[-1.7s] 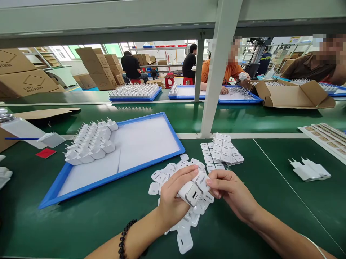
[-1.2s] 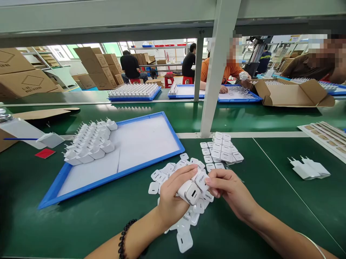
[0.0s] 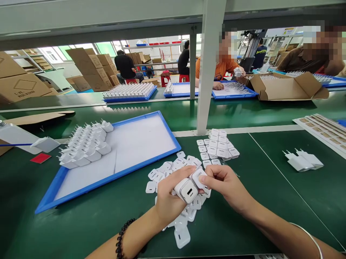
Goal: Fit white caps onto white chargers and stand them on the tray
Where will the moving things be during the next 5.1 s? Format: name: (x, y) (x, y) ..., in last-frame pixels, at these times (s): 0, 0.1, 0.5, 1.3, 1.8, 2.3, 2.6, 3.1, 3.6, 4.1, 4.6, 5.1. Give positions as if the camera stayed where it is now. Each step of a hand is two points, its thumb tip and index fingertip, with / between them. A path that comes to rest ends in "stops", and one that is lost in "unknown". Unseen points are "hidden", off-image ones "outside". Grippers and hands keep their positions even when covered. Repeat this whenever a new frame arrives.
pair of white chargers: (191, 186) (190, 186) (192, 194) (174, 163) (180, 169) (185, 174) (188, 181) (188, 182) (188, 183) stops
white cap: (201, 179) (199, 178) (203, 188) (181, 157) (189, 164) (192, 168) hidden hidden hidden hidden hidden hidden
white cap: hidden hidden hidden (211, 180) (208, 179) (203, 179) (192, 184) (192, 186) stops
left hand: (202, 190)/(197, 170) (202, 190)/(197, 170) (205, 200)/(203, 178) (185, 165)/(181, 158) (192, 172)/(187, 159) (191, 176)/(189, 162) (190, 179)/(194, 167) (191, 180)/(196, 168) (191, 180)/(197, 169) (193, 183)/(199, 171) stops
right hand: (198, 176)/(220, 185) (197, 178)/(222, 185) (198, 175)/(211, 194) (211, 184)/(208, 175) (205, 163)/(197, 157) (198, 173)/(206, 181) (193, 180)/(201, 190) (193, 179)/(201, 190) (193, 182)/(204, 193) (192, 184)/(204, 194) (192, 185)/(202, 193) (191, 185)/(205, 194)

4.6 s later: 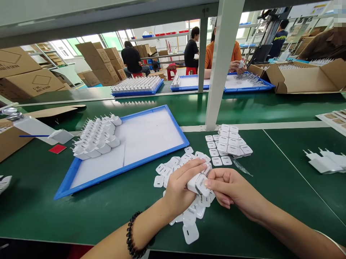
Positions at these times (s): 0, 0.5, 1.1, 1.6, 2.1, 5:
pair of white chargers: (199, 181) (199, 181) (203, 183) (204, 189) (205, 189) hidden
white cap: hidden hidden (212, 177) (213, 180) (215, 184) hidden
white cap: (203, 185) (202, 184) (201, 186) (202, 191) (201, 192) hidden
left hand: (202, 178)/(209, 168) (204, 179)/(210, 170) (214, 187)/(213, 172) (214, 187)/(219, 176) (215, 191)/(219, 177) unknown
right hand: (202, 182)/(213, 191) (201, 182)/(216, 192) (200, 190)/(207, 159) (208, 172)/(199, 164) (206, 179)/(200, 164) (204, 158)/(204, 156)

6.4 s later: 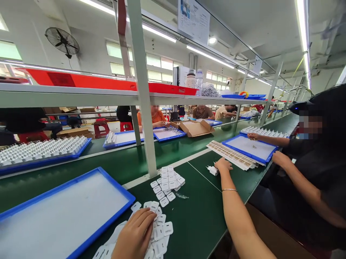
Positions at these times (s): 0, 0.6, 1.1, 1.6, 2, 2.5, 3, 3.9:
pair of white chargers: (202, 176) (158, 200) (141, 219) (125, 215) (131, 215) (146, 223) stops
white cap: hidden hidden hidden hidden (160, 213) (158, 203) stops
left hand: (154, 223)/(159, 215) (156, 224)/(157, 199) (142, 224)/(148, 203) (144, 212)/(138, 201) (148, 213)/(143, 202) (160, 234)/(159, 212) (159, 228)/(158, 208) (156, 225)/(158, 209)
right hand: (215, 160)/(219, 159) (162, 215)/(155, 181) (149, 226)/(149, 200) (162, 212)/(157, 204) (159, 222)/(156, 213) (155, 201)/(160, 206) (154, 206)/(160, 206) (161, 201)/(166, 203)

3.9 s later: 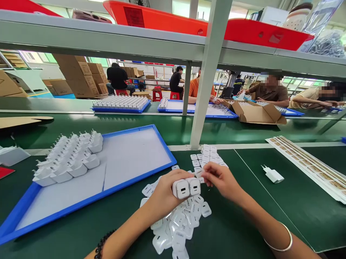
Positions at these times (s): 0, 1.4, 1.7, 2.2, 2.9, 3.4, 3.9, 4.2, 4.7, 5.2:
pair of white chargers: (187, 188) (187, 189) (188, 189) (188, 189) (193, 195) (191, 196) (193, 196) (194, 197) (186, 186) (187, 185)
white cap: (200, 173) (197, 186) (197, 186) (196, 185) (201, 193) (200, 194) (201, 194) (202, 195) (194, 181) (194, 179)
white cap: hidden hidden hidden hidden hidden (200, 179) (200, 179) (201, 179) (207, 172) (192, 193)
left hand: (194, 193)/(198, 180) (186, 186)/(194, 173) (186, 187)/(194, 174) (191, 188)/(195, 175) (201, 199)/(203, 183) (204, 206)/(205, 184) (205, 208)/(205, 185) (206, 208)/(205, 187) (194, 188)/(194, 176) (184, 185)/(192, 174)
right hand: (202, 173)/(206, 178) (198, 185)/(206, 193) (197, 183)/(207, 193) (196, 184)/(207, 193) (206, 176)/(207, 187) (200, 180)/(203, 182) (200, 180)/(202, 182) (201, 176)/(204, 181) (208, 168)/(211, 172) (195, 195)/(199, 201)

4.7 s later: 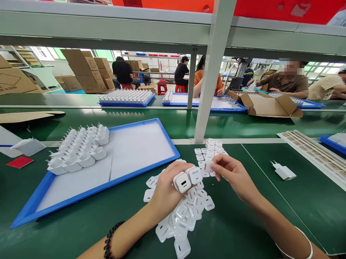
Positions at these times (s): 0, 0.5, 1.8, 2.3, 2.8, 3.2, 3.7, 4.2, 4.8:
pair of white chargers: (188, 179) (188, 180) (191, 184) (191, 185) (197, 190) (200, 194) (203, 207) (194, 190) (117, 144)
white cap: (196, 175) (196, 173) (197, 175) (198, 177) (205, 187) (209, 190) (213, 209) (203, 187) hidden
white cap: (210, 166) (193, 187) (191, 189) (191, 189) (193, 192) (195, 198) (194, 214) (187, 192) hidden
white cap: hidden hidden hidden hidden hidden hidden hidden (211, 159) (207, 166)
left hand: (196, 182)/(196, 170) (186, 179)/(194, 168) (187, 182)/(197, 170) (190, 183)/(198, 172) (201, 193)/(207, 183) (199, 193)/(210, 181) (203, 207)/(216, 195) (206, 197)/(205, 179) (138, 148)/(136, 141)
right hand: (211, 163)/(214, 167) (196, 189)/(200, 195) (194, 188)/(203, 200) (194, 186)/(206, 200) (187, 202)/(191, 172) (196, 191)/(194, 180) (203, 172)/(196, 174) (214, 157)/(209, 160) (211, 159)/(204, 162)

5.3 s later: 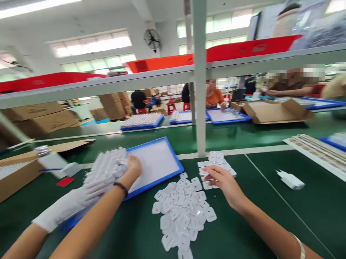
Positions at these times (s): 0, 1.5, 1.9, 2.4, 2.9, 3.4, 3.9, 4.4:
single white charger: (291, 181) (193, 186) (194, 186) (197, 198) (198, 202) (201, 205) stops
white cap: (205, 173) (206, 181) (201, 182) (194, 195) (196, 199) (198, 201) stops
left hand: (150, 161)/(148, 155) (192, 191)/(189, 180) (192, 194)/(191, 176) (194, 204)/(196, 189) (196, 208)/(198, 193) (199, 209)/(202, 199) (200, 209)/(203, 199) (199, 209)/(203, 196)
right hand: (206, 168)/(202, 172) (202, 177)/(202, 173) (200, 181)/(203, 184) (194, 196)/(201, 201) (195, 201)/(205, 203) (195, 201)/(206, 204) stops

